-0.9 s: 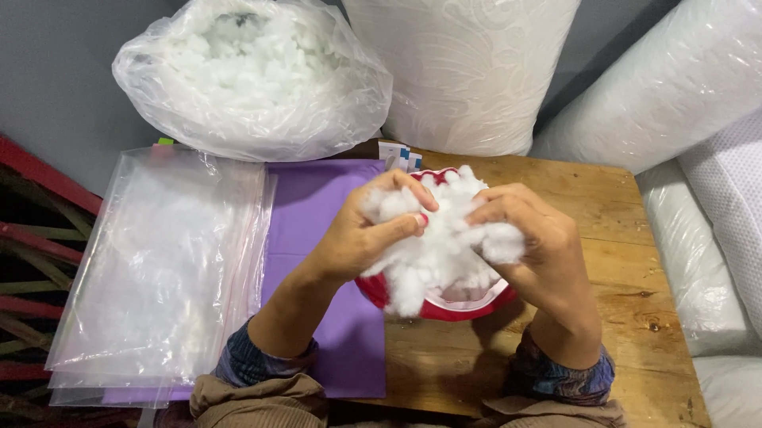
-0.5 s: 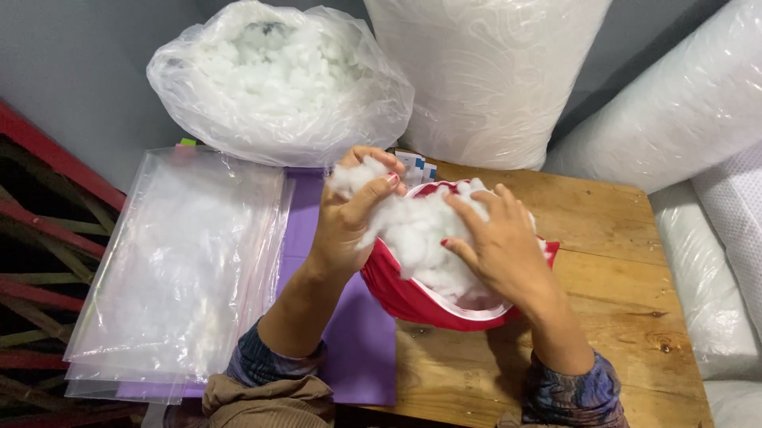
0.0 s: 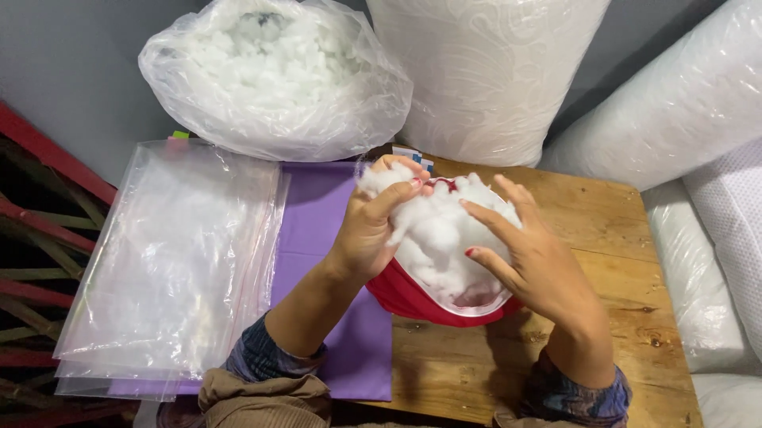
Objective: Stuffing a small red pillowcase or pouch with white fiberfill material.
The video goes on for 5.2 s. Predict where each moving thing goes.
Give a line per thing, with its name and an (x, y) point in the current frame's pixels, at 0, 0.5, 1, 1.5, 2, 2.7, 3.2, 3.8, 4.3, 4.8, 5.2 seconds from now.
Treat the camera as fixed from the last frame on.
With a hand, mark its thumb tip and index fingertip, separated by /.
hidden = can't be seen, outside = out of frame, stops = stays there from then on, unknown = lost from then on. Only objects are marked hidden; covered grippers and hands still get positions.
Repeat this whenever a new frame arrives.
handful of white fiberfill: (391, 193) (438, 221) (469, 233) (452, 211) (467, 222) (467, 223) (469, 233) (493, 228) (467, 246) (468, 230) (456, 224)
left hand: (421, 182)/(419, 168) (454, 218)/(450, 191) (484, 252)/(481, 202) (459, 228)/(458, 195) (446, 227)/(449, 195) (439, 222)/(447, 197) (458, 243)/(472, 211) (449, 219)/(447, 195) (459, 259)/(470, 237) (444, 198)/(444, 184) (452, 234)/(457, 198)
right hand: (471, 251)/(470, 210) (459, 239)/(452, 222) (476, 229)/(472, 213) (497, 238)/(491, 227) (520, 263)/(555, 210) (516, 255)/(527, 248) (493, 254)/(504, 209) (562, 254)/(566, 240) (479, 258)/(475, 237) (511, 262)/(525, 242) (480, 240)/(484, 228)

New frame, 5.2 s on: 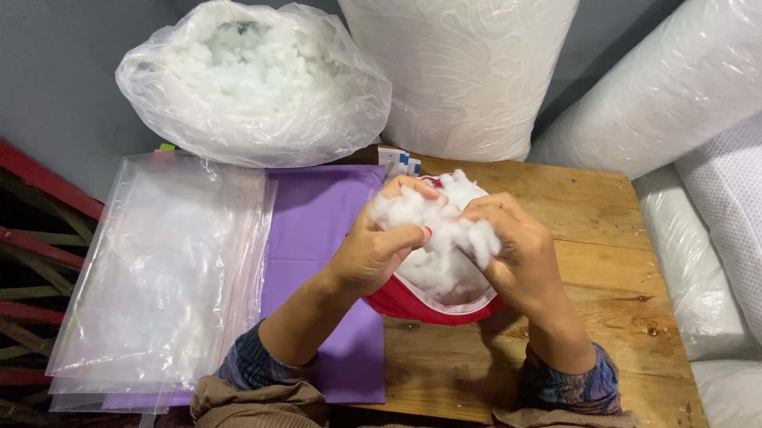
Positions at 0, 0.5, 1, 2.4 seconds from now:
handful of white fiberfill: (433, 221) (440, 229) (463, 233) (454, 241)
left hand: (431, 231)/(434, 194) (425, 215)/(421, 191) (428, 229)/(429, 198) (443, 232)/(442, 223)
right hand: (457, 236)/(461, 223) (467, 264)/(465, 241) (502, 254)/(508, 248) (468, 254)/(469, 245)

